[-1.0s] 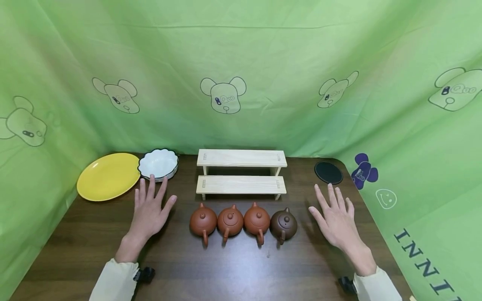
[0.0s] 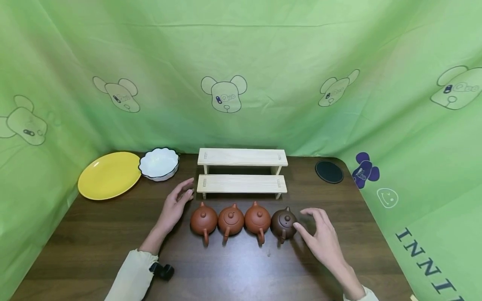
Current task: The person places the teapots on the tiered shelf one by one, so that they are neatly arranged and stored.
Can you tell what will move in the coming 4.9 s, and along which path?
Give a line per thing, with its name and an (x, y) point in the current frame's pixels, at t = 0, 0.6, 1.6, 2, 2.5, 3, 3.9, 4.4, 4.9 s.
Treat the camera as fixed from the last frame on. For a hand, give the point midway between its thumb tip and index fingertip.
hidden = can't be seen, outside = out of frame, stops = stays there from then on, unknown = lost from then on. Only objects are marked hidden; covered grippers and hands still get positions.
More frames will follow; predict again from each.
dark brown clay teapot: (284, 224) (285, 224) (284, 223) (284, 223) (285, 222) (286, 220) (289, 200) (277, 185) (259, 178)
right hand: (302, 220) (291, 238) (284, 239) (284, 238) (285, 237) (289, 234) (293, 214) (282, 200) (264, 193)

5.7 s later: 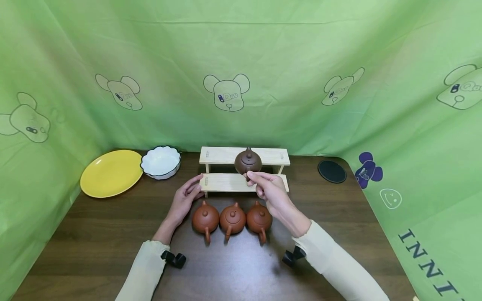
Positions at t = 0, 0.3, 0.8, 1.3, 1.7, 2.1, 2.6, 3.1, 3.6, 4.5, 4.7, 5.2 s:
dark brown clay teapot: (248, 163) (242, 156) (237, 153) (231, 151) stops
right hand: (250, 175) (243, 168) (236, 161) (229, 160) (228, 158) (228, 158) (228, 158) (229, 159) (237, 159) (247, 171) (249, 175) (257, 189)

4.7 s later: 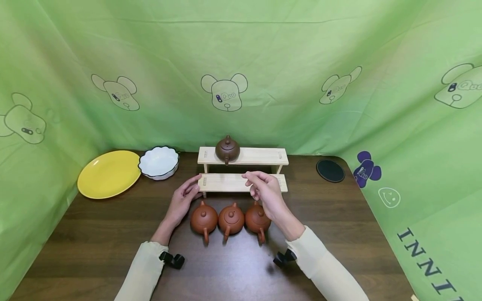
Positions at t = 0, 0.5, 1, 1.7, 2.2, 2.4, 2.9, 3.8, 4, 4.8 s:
right hand: (247, 175) (255, 188) (263, 200) (269, 216) (272, 228) (272, 230) (267, 239) (260, 241) stops

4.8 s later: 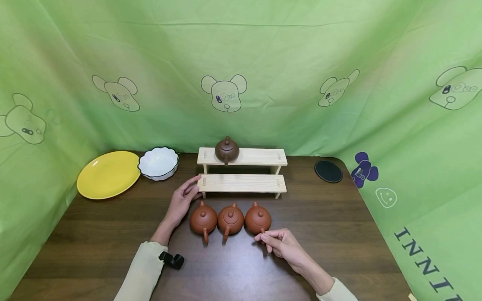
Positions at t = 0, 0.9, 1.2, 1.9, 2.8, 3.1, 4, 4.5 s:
reddish clay teapot: (258, 220) (263, 217) (267, 212) (267, 195) (266, 170) (266, 164) (263, 154) (261, 151)
right hand: (261, 241) (266, 237) (269, 233) (270, 215) (269, 186) (267, 179) (263, 166) (261, 163)

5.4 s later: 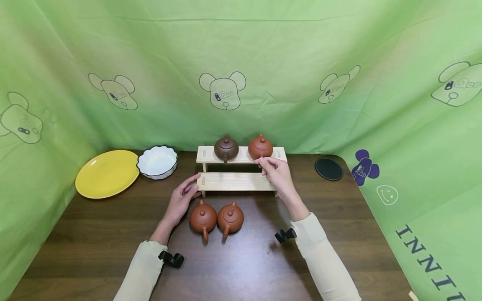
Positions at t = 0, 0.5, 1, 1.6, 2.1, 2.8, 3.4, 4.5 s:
right hand: (260, 161) (263, 162) (272, 163) (271, 175) (265, 189) (257, 212) (245, 230) (231, 243)

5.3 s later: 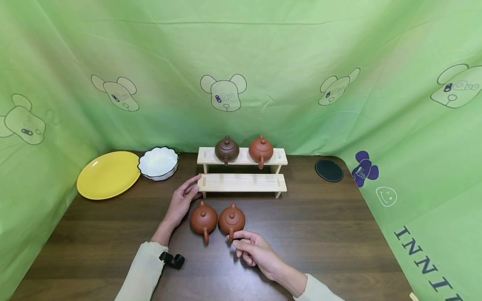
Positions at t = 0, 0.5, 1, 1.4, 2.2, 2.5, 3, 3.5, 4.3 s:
reddish clay teapot: (232, 221) (232, 221) (234, 221) (234, 222) (238, 206) (235, 199) (232, 188) (227, 183) (226, 175)
right hand: (233, 245) (232, 242) (236, 241) (236, 242) (237, 226) (235, 218) (231, 203) (226, 196) (224, 187)

